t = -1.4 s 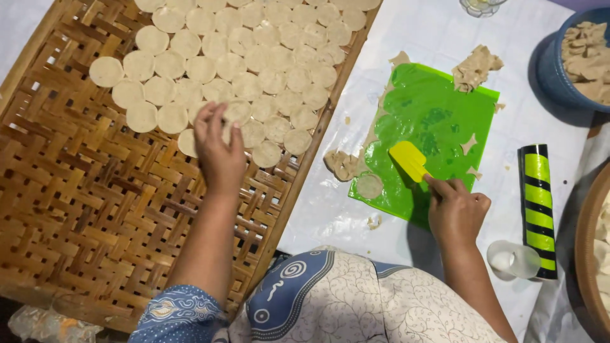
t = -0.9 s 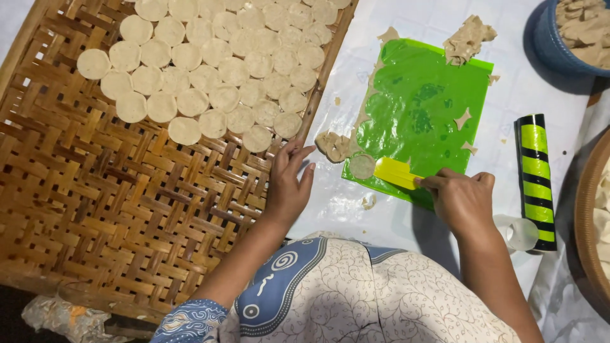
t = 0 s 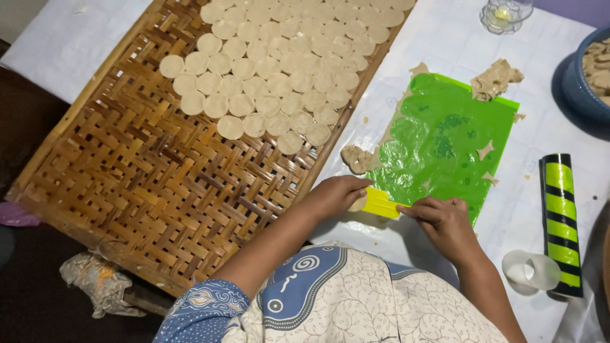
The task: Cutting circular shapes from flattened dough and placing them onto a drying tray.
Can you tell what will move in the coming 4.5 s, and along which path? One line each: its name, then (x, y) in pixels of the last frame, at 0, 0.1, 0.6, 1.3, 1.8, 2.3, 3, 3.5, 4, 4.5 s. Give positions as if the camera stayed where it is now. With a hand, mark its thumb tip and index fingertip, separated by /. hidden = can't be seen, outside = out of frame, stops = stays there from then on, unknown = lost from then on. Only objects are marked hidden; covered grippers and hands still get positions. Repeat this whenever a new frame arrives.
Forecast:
yellow spatula: (382, 204) (379, 204) (376, 197) (391, 186) (447, 148) (527, 94) (470, 74) (445, 77) (404, 120) (431, 160)
round dough disc: (358, 202) (353, 203) (306, 166) (175, 101) (156, 95) stops
large clump of dough scraps: (495, 79) (495, 79) (495, 79) (495, 79) (495, 79) (495, 79) (495, 79) (495, 79) (424, 139) (434, 170)
small lump of dough scraps: (358, 159) (358, 159) (358, 159) (358, 159) (358, 159) (358, 159) (361, 163) (368, 154) (398, 169) (400, 166)
thin dough trimming: (418, 71) (418, 71) (418, 71) (418, 71) (418, 71) (418, 71) (418, 71) (426, 80) (394, 120) hidden
left hand: (364, 192)/(372, 184) (361, 194)/(368, 186) (305, 158)/(306, 156) (175, 95)/(176, 94) (141, 100)/(125, 88) (341, 163)/(343, 142) (349, 171)/(353, 154) (361, 160)/(365, 145) (380, 170)/(373, 155) (380, 191)/(376, 152)
right hand: (415, 219)/(401, 212) (414, 219)/(398, 213) (411, 216)/(398, 206) (427, 206)/(415, 196) (463, 186)/(460, 168) (510, 119)/(528, 108) (492, 98)/(487, 84) (467, 105)/(462, 87) (443, 135)/(426, 122) (465, 191)/(459, 176)

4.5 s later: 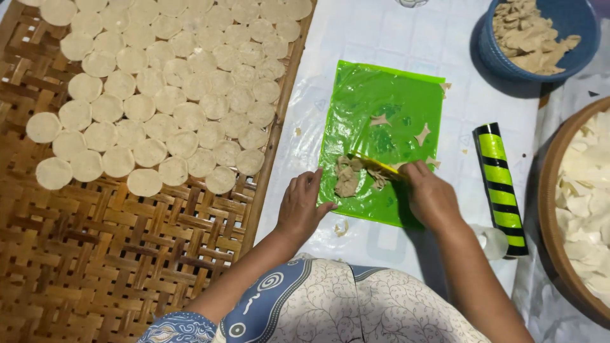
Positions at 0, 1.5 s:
yellow spatula: (374, 165) (450, 157)
large clump of dough scraps: (377, 175) (386, 147)
small lump of dough scraps: (346, 179) (376, 163)
left hand: (333, 206)/(320, 170) (350, 154)/(350, 123)
right hand: (409, 188)/(401, 176) (443, 194)/(461, 169)

